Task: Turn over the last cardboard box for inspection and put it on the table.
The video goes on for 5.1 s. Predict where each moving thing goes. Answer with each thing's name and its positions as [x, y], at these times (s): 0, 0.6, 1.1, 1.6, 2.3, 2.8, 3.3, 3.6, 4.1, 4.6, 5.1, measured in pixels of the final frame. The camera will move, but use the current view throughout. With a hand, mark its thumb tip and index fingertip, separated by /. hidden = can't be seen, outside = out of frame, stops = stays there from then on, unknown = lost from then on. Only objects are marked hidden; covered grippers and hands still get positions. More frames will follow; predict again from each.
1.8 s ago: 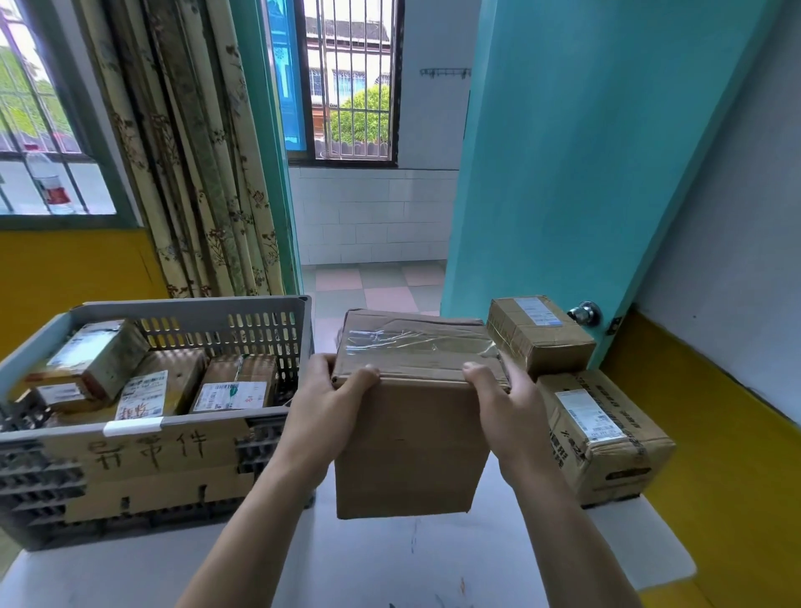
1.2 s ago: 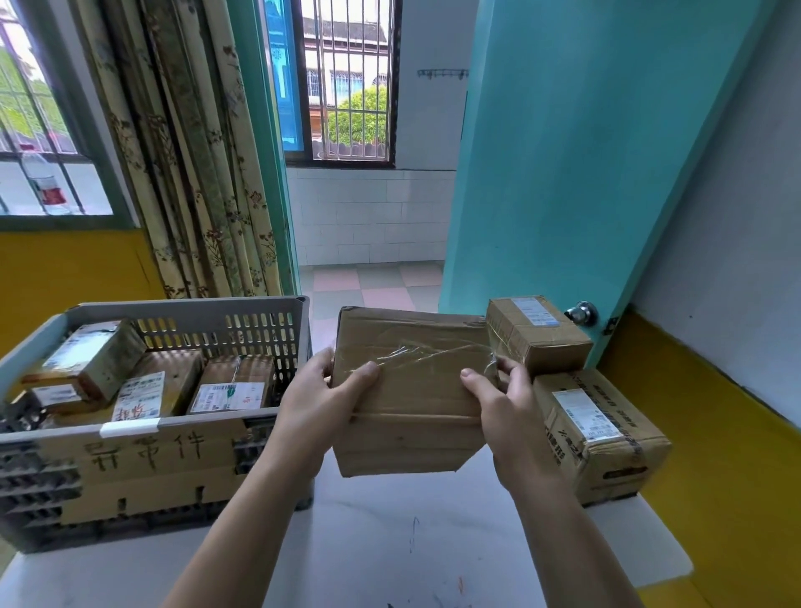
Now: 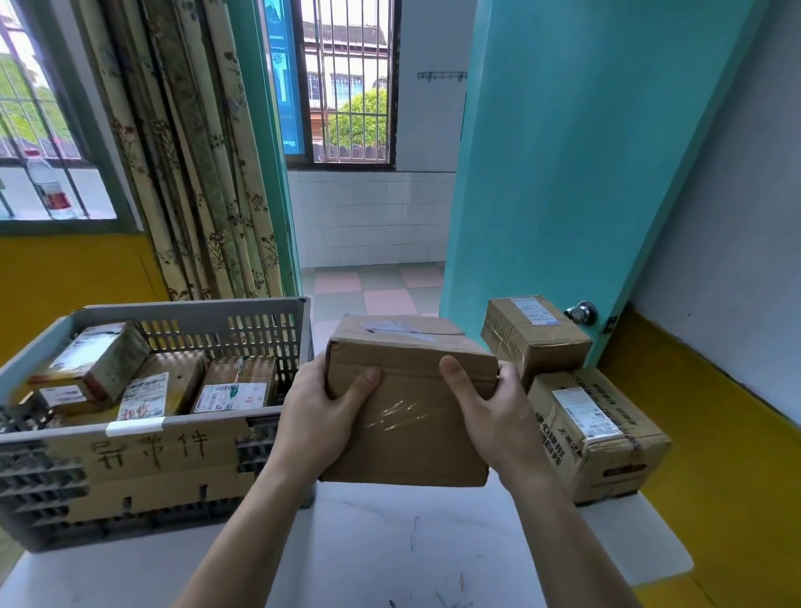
brown cardboard box with a torn white label: [408, 400] [403, 384] [403, 374] [402, 380] [413, 350] [411, 348] [411, 368] [416, 378] [417, 406] [420, 426] [424, 430]
left hand: [372, 365]/[359, 359] [359, 364]/[341, 362] [363, 365]/[337, 355] [350, 370]/[328, 348] [401, 374]/[377, 359] [393, 372]/[381, 356] [392, 352]/[370, 354] [396, 357]/[377, 359] [398, 369]/[381, 343] [402, 368]/[395, 366] [394, 360]/[379, 339]
right hand: [451, 360]/[470, 363] [461, 366]/[482, 366] [493, 369]/[474, 359] [473, 371]/[457, 398] [445, 385]/[470, 346] [440, 384]/[471, 347] [444, 380]/[449, 380] [447, 370]/[459, 354] [454, 369]/[464, 351] [459, 362]/[475, 342] [455, 363]/[469, 351]

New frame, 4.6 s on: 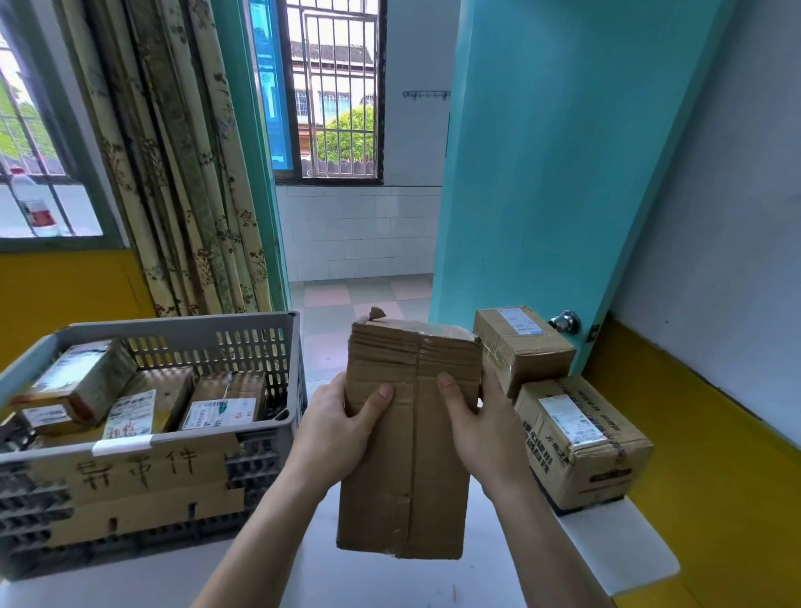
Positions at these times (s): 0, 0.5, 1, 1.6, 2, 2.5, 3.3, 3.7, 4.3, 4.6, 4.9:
brown cardboard box with a torn white label: [408, 435] [412, 438] [405, 414] [395, 388] [401, 401] [406, 409] [393, 381] [395, 391] [395, 423] [402, 437] [405, 449]
left hand: [390, 378]/[383, 376] [382, 371]/[367, 351] [367, 378]/[352, 368] [356, 363]/[346, 364] [371, 369]/[360, 351] [383, 404]/[368, 360] [373, 372]/[357, 367] [361, 352]/[339, 386] [368, 358]/[346, 379] [376, 371]/[347, 397] [364, 355]/[349, 381]
right hand: [444, 371]/[460, 351] [441, 373]/[455, 360] [454, 363]/[455, 368] [438, 380]/[443, 370] [420, 375]/[433, 366] [450, 343]/[450, 348] [437, 379]/[443, 365] [438, 388]/[435, 385] [429, 383]/[432, 380] [435, 357]/[439, 369] [429, 362]/[434, 375]

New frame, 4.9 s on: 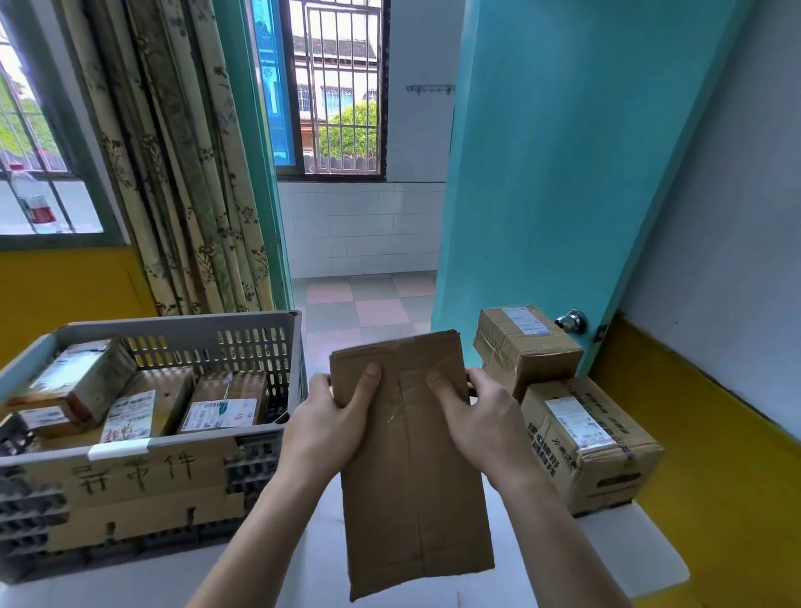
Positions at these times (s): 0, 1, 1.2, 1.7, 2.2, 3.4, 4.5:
brown cardboard box with a torn white label: [411, 458] [429, 416] [424, 427] [424, 427] [444, 408] [615, 380] [611, 384]
left hand: [368, 359]/[352, 385] [368, 380]/[373, 359] [389, 383]/[338, 338] [368, 385]/[331, 356] [368, 407]/[375, 390] [582, 381]/[554, 358] [587, 376]/[564, 369]
right hand: [436, 367]/[441, 380] [449, 378]/[491, 344] [430, 395]/[502, 333] [458, 388]/[482, 341] [495, 365]/[489, 352] [652, 350]/[650, 339] [642, 352]/[644, 357]

